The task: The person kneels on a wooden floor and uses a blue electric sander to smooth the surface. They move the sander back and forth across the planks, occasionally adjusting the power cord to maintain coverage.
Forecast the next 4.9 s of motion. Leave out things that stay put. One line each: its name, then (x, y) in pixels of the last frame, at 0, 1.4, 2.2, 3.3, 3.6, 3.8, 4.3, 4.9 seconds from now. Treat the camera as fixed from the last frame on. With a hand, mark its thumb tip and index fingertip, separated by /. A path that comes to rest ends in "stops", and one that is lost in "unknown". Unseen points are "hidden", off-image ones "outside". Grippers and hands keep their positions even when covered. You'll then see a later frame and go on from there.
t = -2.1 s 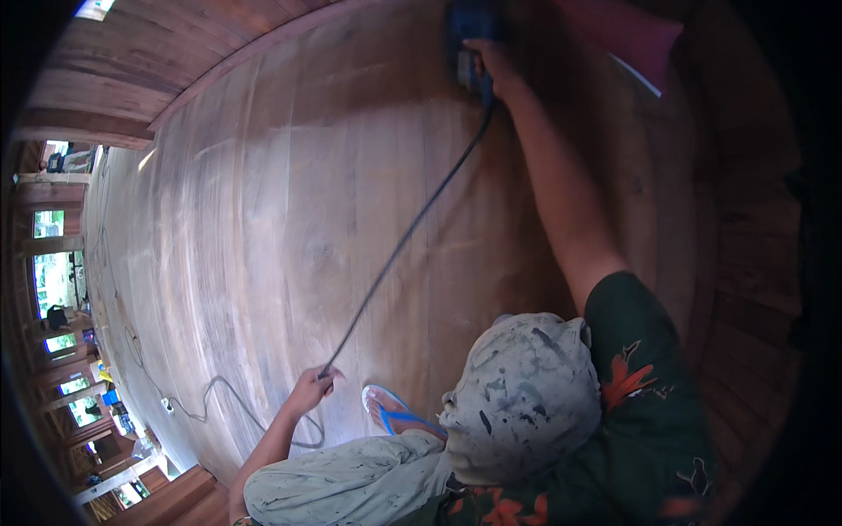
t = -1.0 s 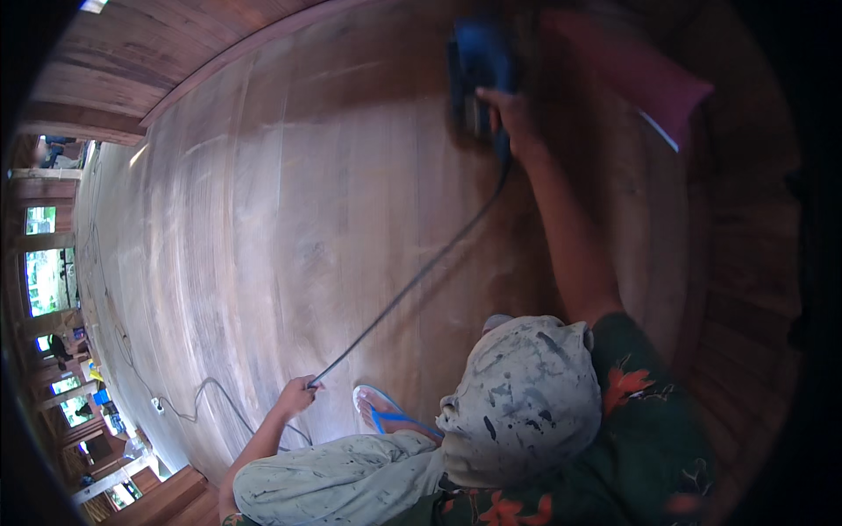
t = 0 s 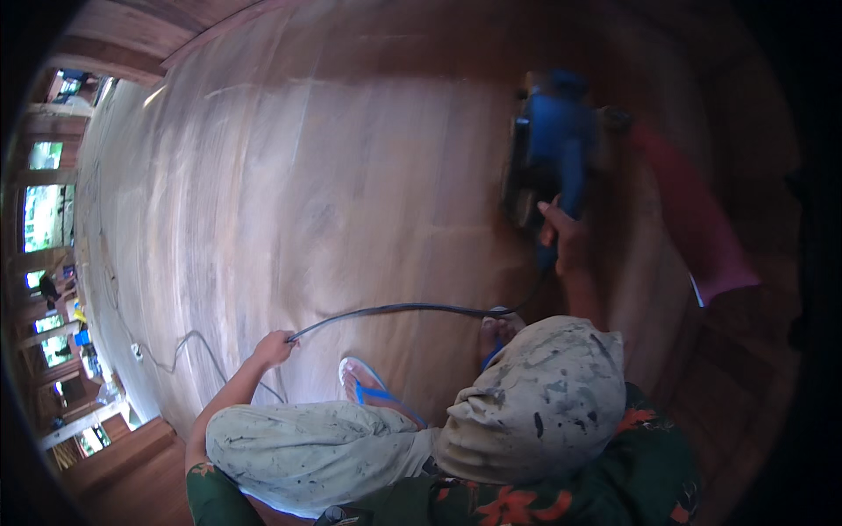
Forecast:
blue electric sander with red dust bag: (554, 147) (556, 123) (555, 98) (559, 74) (558, 138) (550, 115) (541, 23) (545, 131)
black power cord: (368, 310) (362, 302) (384, 276) (410, 291) (388, 300) (393, 309) (402, 274) (393, 290)
left hand: (295, 344)/(296, 346) (296, 323)/(279, 294) (295, 343)/(296, 324) (317, 363)/(315, 365) (305, 348)/(300, 346) (315, 345)/(310, 344) (322, 357)/(322, 356) (303, 352)/(305, 350)
right hand: (545, 198)/(553, 212) (561, 142)/(569, 160) (551, 135)/(557, 143) (555, 94)/(562, 102) (553, 188)/(561, 190) (549, 152)/(558, 162) (539, 34)/(548, 40) (545, 174)/(554, 184)

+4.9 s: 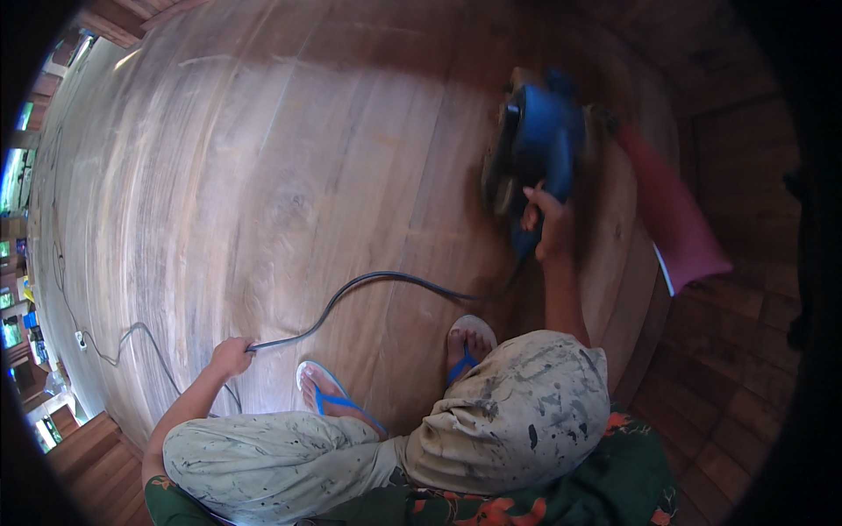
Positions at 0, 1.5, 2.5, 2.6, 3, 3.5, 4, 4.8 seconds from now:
blue electric sander with red dust bag: (537, 142) (536, 33) (543, 79) (545, 57) (562, 50) (583, 78) (597, 84) (575, 98)
black power cord: (346, 288) (349, 270) (354, 296) (347, 270) (356, 272) (364, 278) (368, 280) (339, 305)
left hand: (251, 354)/(253, 350) (270, 360)/(272, 363) (258, 359)/(259, 359) (264, 360)/(267, 360) (271, 355)/(275, 358) (271, 353)/(275, 357) (270, 355)/(276, 358) (276, 358)/(278, 357)
right hand: (531, 185)/(538, 196) (532, 43)/(534, 53) (536, 100)/(538, 116) (539, 68)/(540, 80) (552, 61)/(554, 69) (573, 88)/(574, 94) (584, 96)/(586, 103) (582, 109)/(573, 115)

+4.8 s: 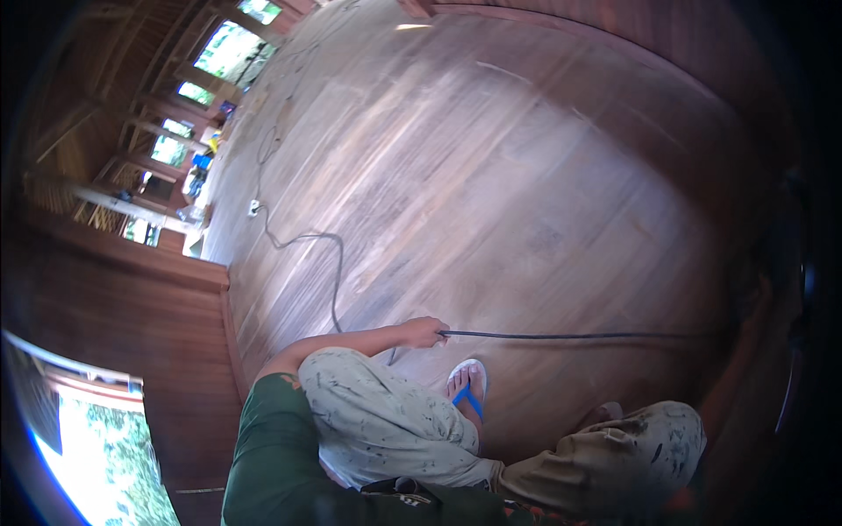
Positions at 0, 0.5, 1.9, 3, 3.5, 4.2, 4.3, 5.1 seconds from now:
blue electric sander with red dust bag: (760, 263) (767, 243) (782, 289) (791, 336) (786, 307) (780, 299) (780, 297) (756, 251)
black power cord: (520, 337) (529, 325) (536, 346) (547, 359) (542, 351) (540, 350) (539, 350) (523, 341)
left hand: (441, 342)/(442, 342) (425, 321)/(423, 325) (425, 328)/(429, 333) (430, 326)/(433, 331) (427, 324)/(428, 328) (420, 329)/(422, 334) (418, 330)/(420, 335) (403, 331)/(405, 337)
right hand: (761, 275)/(754, 279) (753, 255)/(749, 259) (771, 310)/(766, 321) (780, 348)/(778, 359) (775, 322)/(773, 332) (769, 316)/(767, 326) (767, 314)/(766, 326) (744, 273)/(740, 285)

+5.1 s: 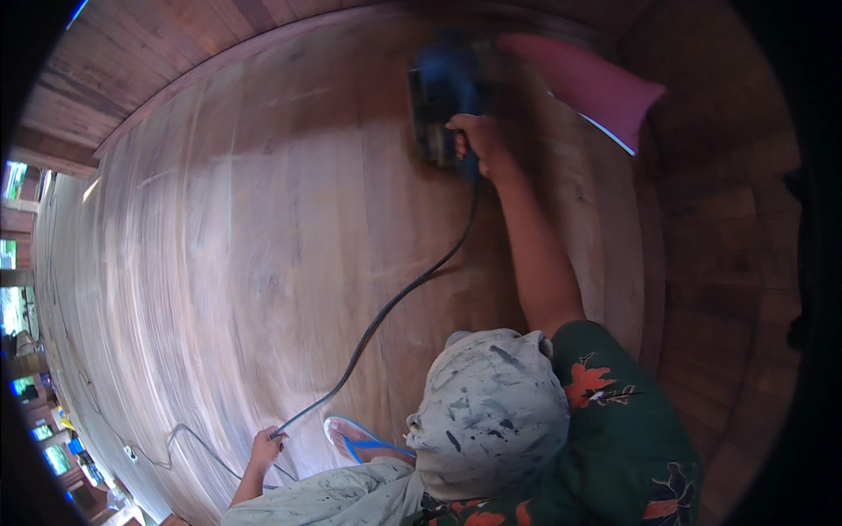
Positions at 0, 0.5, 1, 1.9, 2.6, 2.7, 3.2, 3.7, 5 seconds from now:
blue electric sander with red dust bag: (445, 97) (416, 91) (476, 115) (552, 130) (521, 118) (503, 104) (429, 82) (451, 81) (495, 69)
black power cord: (358, 351) (351, 349) (350, 349) (388, 360) (373, 351) (364, 345) (348, 337) (337, 335) (372, 337)
left hand: (280, 437)/(286, 439) (263, 428)/(269, 430) (265, 420)/(268, 423) (287, 422)/(289, 423) (278, 423)/(281, 424) (277, 423)/(280, 425) (270, 428)/(274, 431) (270, 426)/(274, 431) (268, 419)/(272, 428)
right hand: (450, 124)/(456, 137) (416, 119)/(424, 133) (479, 141)/(485, 151) (557, 153)/(565, 158) (519, 141)/(526, 149) (502, 129)/(506, 136) (423, 106)/(426, 117) (449, 99)/(452, 108) (490, 90)/(495, 94)

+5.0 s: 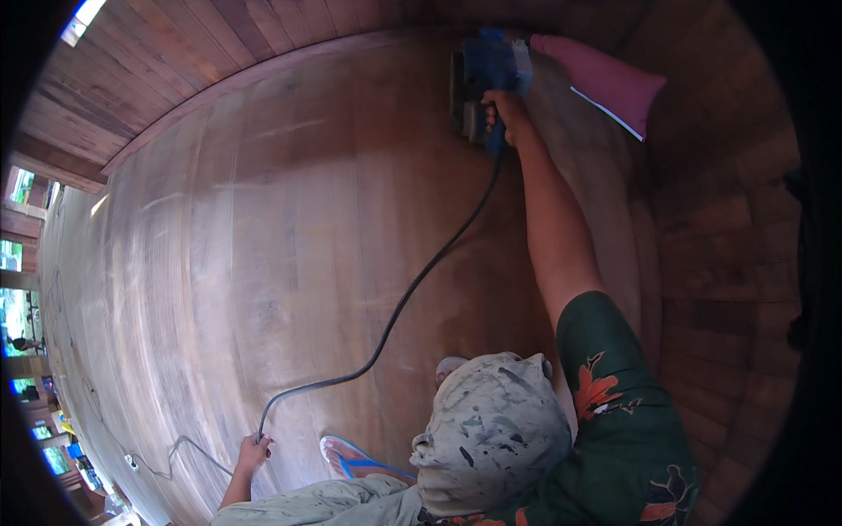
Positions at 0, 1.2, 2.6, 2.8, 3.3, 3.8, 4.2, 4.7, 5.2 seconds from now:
blue electric sander with red dust bag: (487, 76) (430, 46) (425, 57) (431, 99) (438, 158) (415, 61) (421, 49) stops
black power cord: (375, 356) (380, 357) (387, 359) (403, 409) (378, 456) (390, 366) (388, 365) (378, 362) (380, 361)
left hand: (267, 436)/(271, 445) (270, 447)/(276, 457) (275, 448)/(281, 458) (274, 442)/(281, 452) (274, 429)/(279, 440) (277, 451)/(283, 460) stops
right hand: (483, 98)/(489, 102) (427, 66)/(433, 72) (427, 82)/(433, 90) (438, 135)/(446, 147) (443, 207)/(453, 216) (411, 79)/(417, 85) (415, 68)/(419, 75) (415, 63)/(419, 70) (416, 61)/(418, 68)

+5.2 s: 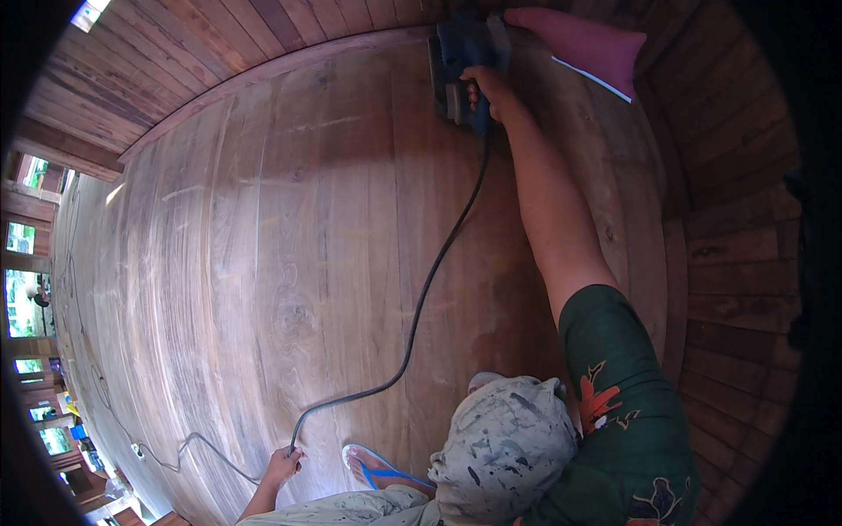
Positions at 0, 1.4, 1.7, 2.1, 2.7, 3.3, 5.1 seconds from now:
blue electric sander with red dust bag: (466, 62) (482, 79) (498, 146) (490, 132) (446, 61) (393, 62) (448, 92)
black power cord: (404, 367) (427, 406) (413, 468) (417, 456) (416, 381) (419, 399) (413, 416)
left hand: (299, 449)/(305, 459) (305, 448)/(311, 458) (304, 440)/(310, 450) (303, 439)/(308, 449) (303, 457)/(309, 467) (314, 462)/(320, 471) (255, 279)/(251, 291)
right hand: (463, 73)/(465, 80) (484, 107)/(490, 113) (503, 196)/(510, 208) (491, 174)/(502, 183) (442, 83)/(449, 89) (391, 84)/(397, 89) (448, 113)/(451, 118)

